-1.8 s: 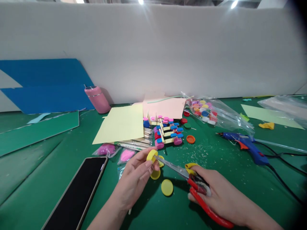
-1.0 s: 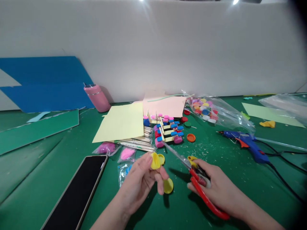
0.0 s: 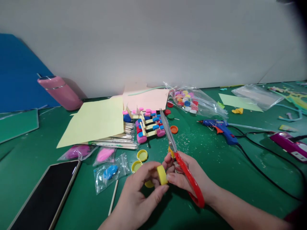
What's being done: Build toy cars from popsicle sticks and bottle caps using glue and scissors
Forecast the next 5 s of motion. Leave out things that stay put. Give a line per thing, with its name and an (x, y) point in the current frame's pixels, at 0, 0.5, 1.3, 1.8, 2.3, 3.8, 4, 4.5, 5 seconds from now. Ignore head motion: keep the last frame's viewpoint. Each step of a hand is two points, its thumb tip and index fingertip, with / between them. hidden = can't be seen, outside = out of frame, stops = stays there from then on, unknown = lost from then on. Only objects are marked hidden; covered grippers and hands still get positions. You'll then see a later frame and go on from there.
red and yellow handled scissors: (177, 154) (170, 164) (168, 167) (169, 168) (170, 168) (179, 157) (179, 157) (181, 157) (186, 157)
yellow bottle cap: (162, 175) (137, 159) (132, 159) (132, 160) (132, 161) (166, 182) (169, 177) (164, 173) (163, 170)
left hand: (165, 185)/(163, 168) (146, 163)/(139, 160) (143, 164)/(134, 161) (144, 167)/(134, 163) (143, 167)/(135, 164) (169, 191)/(173, 172) (168, 193)/(170, 170) (162, 184)/(168, 177) (154, 181)/(162, 166)
right hand: (167, 179)/(169, 163) (169, 182)/(172, 168) (169, 181)/(171, 162) (169, 179)/(174, 168) (169, 180)/(174, 171) (166, 179)/(169, 164) (164, 179)/(168, 163) (165, 177)/(169, 158) (171, 180)/(172, 158)

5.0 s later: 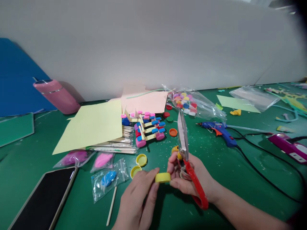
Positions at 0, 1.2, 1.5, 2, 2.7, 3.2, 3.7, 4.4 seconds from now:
red and yellow handled scissors: (186, 162) (187, 150) (185, 149) (185, 151) (179, 163) (178, 162) (178, 161) (173, 167)
yellow bottle cap: (163, 178) (156, 168) stops
yellow bottle cap: (136, 172) (136, 172) (136, 172) (136, 173) (162, 183) (167, 185) (157, 179) (130, 167)
left hand: (154, 187)/(162, 173) (156, 173)/(155, 176) (138, 166)/(139, 162) (136, 177)/(136, 170) (161, 190)/(165, 174) (168, 192)/(171, 175) (158, 187)/(157, 169) (135, 170)/(131, 158)
right hand: (171, 187)/(172, 164) (173, 166)/(175, 154) (172, 165)/(174, 154) (172, 169)/(174, 157) (161, 186)/(167, 164) (161, 185)/(167, 165) (163, 179)/(168, 164) (169, 179)/(171, 170)

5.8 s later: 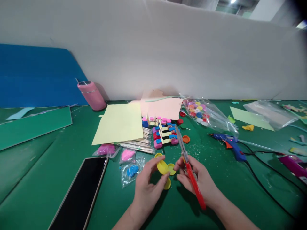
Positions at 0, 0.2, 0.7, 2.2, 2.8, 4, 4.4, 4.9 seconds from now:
red and yellow handled scissors: (188, 165) (182, 164) (182, 164) (187, 162) (186, 160) (188, 177) stops
yellow bottle cap: (163, 167) (166, 171) (166, 170) (172, 170) (171, 168) (160, 160) stops
left hand: (166, 174)/(164, 160) (166, 177)/(165, 162) (166, 177)/(164, 161) (172, 179)/(172, 163) (171, 174)/(170, 163) (163, 167)/(158, 159) stops
right hand: (175, 178)/(178, 167) (167, 179)/(172, 164) (166, 179)/(171, 163) (171, 169)/(177, 157) (171, 166)/(178, 156) (186, 193)/(190, 177) (186, 193)/(195, 183) (185, 193)/(195, 185)

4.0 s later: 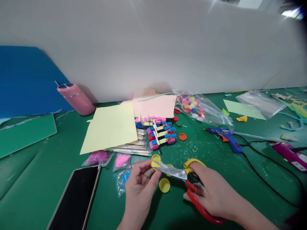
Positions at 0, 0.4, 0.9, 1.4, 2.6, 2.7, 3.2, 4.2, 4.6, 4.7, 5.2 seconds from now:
left hand: (159, 171)/(154, 164) (159, 173)/(153, 164) (159, 173)/(153, 164) (159, 175)/(153, 165) (159, 176)/(153, 166) (159, 176)/(153, 166) (160, 174)/(157, 159) (158, 177)/(155, 160) (158, 178)/(153, 161) (159, 177)/(154, 160) (161, 176)/(158, 162)
right hand: (186, 195)/(189, 177) (186, 196)/(194, 184) (185, 195)/(195, 185) (185, 194)/(194, 184) (185, 192)/(195, 185) (185, 192)/(195, 185) (186, 194)/(196, 184) (185, 195)/(194, 185) (184, 195)/(194, 186) (184, 194)/(194, 186) (188, 195)/(197, 184)

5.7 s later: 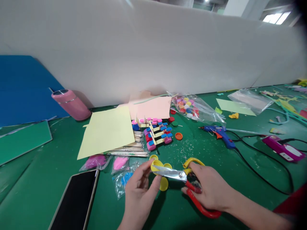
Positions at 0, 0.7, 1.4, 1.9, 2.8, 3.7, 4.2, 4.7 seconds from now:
red and yellow handled scissors: (186, 178) (189, 173) (183, 179) (184, 170) (178, 162) (184, 175) stops
left hand: (158, 176)/(155, 162) (157, 172)/(151, 162) (156, 174)/(152, 166) (156, 176)/(154, 167) (165, 178)/(161, 165) (157, 171)/(152, 163) (158, 172)/(153, 164) (159, 174)/(153, 167)
right hand: (184, 189)/(192, 181) (186, 188)/(190, 174) (181, 193)/(187, 183) (176, 184)/(184, 178) (164, 178)/(170, 165) (185, 190)/(187, 174) (184, 192)/(187, 175) (181, 190)/(189, 181)

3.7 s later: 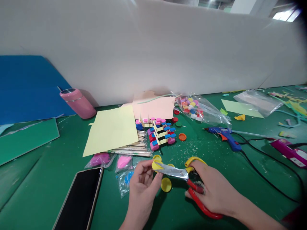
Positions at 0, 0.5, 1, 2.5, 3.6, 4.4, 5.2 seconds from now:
red and yellow handled scissors: (188, 176) (188, 177) (186, 178) (194, 173) (193, 175) stops
yellow bottle cap: (157, 165) (160, 167) (161, 168) (163, 167) (167, 171) stops
left hand: (161, 171)/(155, 163) (162, 172)/(157, 164) (163, 175)/(157, 166) (167, 174)/(161, 161) (169, 178)/(164, 163) stops
right hand: (189, 192)/(191, 175) (187, 194)/(191, 177) (185, 192)/(193, 182) (189, 185)/(197, 180) (191, 189)/(198, 179) (192, 192)/(199, 181) (193, 193)/(199, 179)

